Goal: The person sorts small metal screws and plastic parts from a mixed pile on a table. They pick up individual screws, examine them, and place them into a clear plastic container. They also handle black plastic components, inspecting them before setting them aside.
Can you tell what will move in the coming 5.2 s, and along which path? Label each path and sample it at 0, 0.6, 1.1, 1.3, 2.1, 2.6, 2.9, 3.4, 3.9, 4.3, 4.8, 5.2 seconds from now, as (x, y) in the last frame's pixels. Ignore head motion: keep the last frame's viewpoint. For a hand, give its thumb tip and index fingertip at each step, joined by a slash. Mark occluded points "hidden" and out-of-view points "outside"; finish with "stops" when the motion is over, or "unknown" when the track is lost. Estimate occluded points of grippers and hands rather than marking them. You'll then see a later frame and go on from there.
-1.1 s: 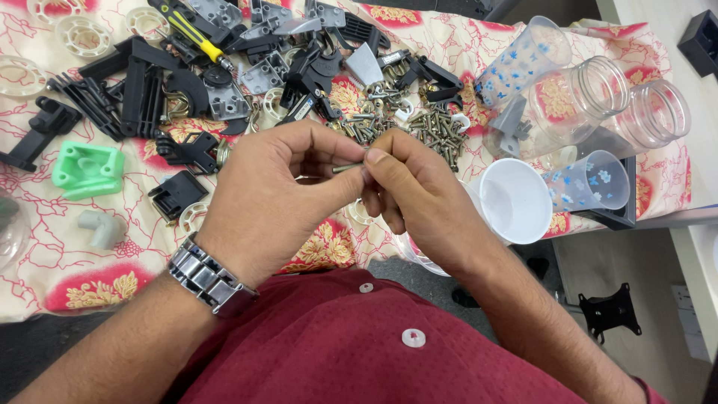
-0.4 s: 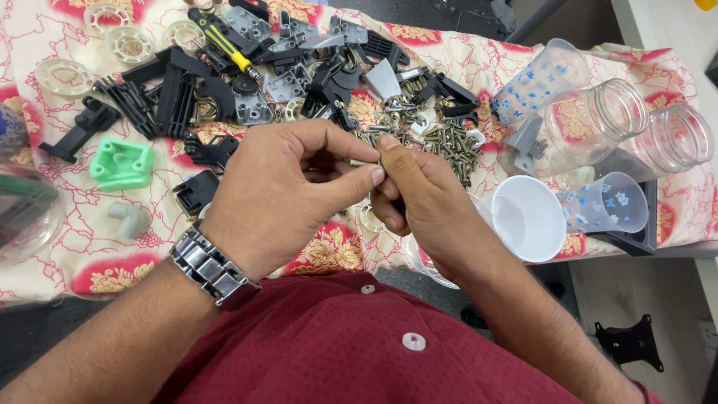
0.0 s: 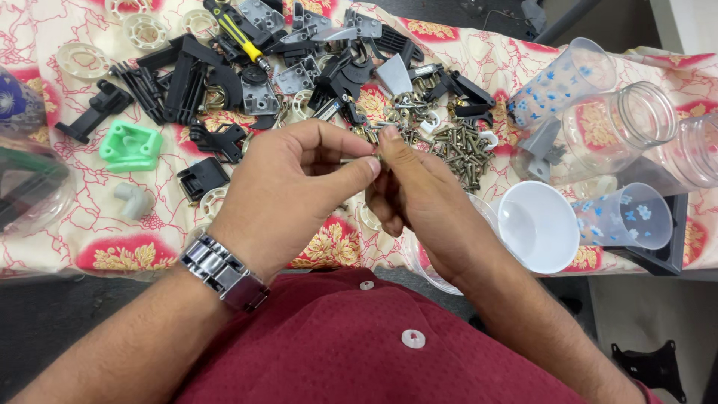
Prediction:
long silver bolt with nut: (365, 158) (313, 142) (276, 125) (155, 85) hidden hidden hidden hidden hidden hidden hidden hidden
left hand: (371, 167)/(370, 158) (289, 149)/(321, 164) (236, 177)/(259, 168) (253, 213)/(281, 198) (249, 188)/(276, 186) (299, 180)/(320, 185) (330, 169)/(341, 163) (345, 122)/(352, 126) (332, 127)/(341, 128) (349, 142)/(353, 134) (349, 173)/(350, 171) (312, 165)/(314, 163)
right hand: (397, 136)/(384, 183) (320, 152)/(316, 139) (279, 106)/(256, 95) (168, 59)/(140, 51) (201, 96)/(181, 76) (330, 145)/(309, 130) (359, 141)/(342, 131) (389, 129)/(381, 119) (435, 124)/(427, 117) (453, 136)/(442, 120) (392, 140)/(403, 129) (406, 139)/(416, 136)

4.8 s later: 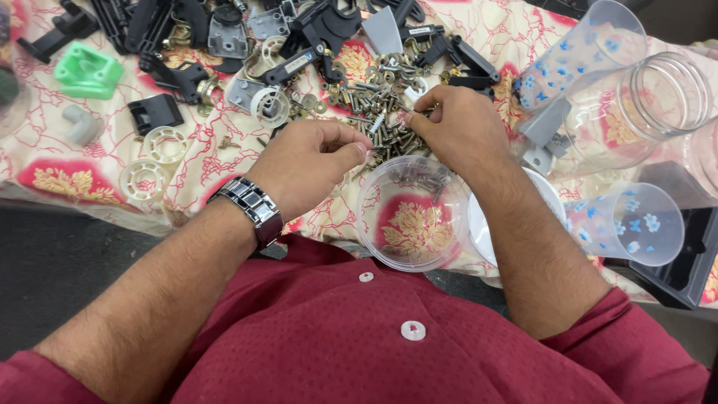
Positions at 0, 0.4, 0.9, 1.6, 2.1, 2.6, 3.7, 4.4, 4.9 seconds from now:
small metal screw: hidden hidden hidden (444, 118) (450, 113) (431, 132) (443, 141) (432, 130) (421, 139)
small metal nut: hidden hidden hidden hidden hidden (401, 110) (428, 137) (431, 126) hidden
left hand: (360, 152)/(362, 151) (323, 141)/(326, 141) (340, 119)/(343, 116) (366, 135)/(370, 125) (370, 130)/(361, 124) (402, 123)/(400, 112) (423, 138)/(424, 141) (421, 137)/(427, 140) (417, 126)/(420, 141)
right hand: (409, 122)/(422, 112) (424, 122)/(435, 120) (451, 118)/(452, 105) (456, 128)/(456, 116) (461, 128)/(457, 110) (435, 145)/(434, 133) (440, 147)/(437, 138) (441, 131)/(431, 154) (430, 136)/(431, 136)

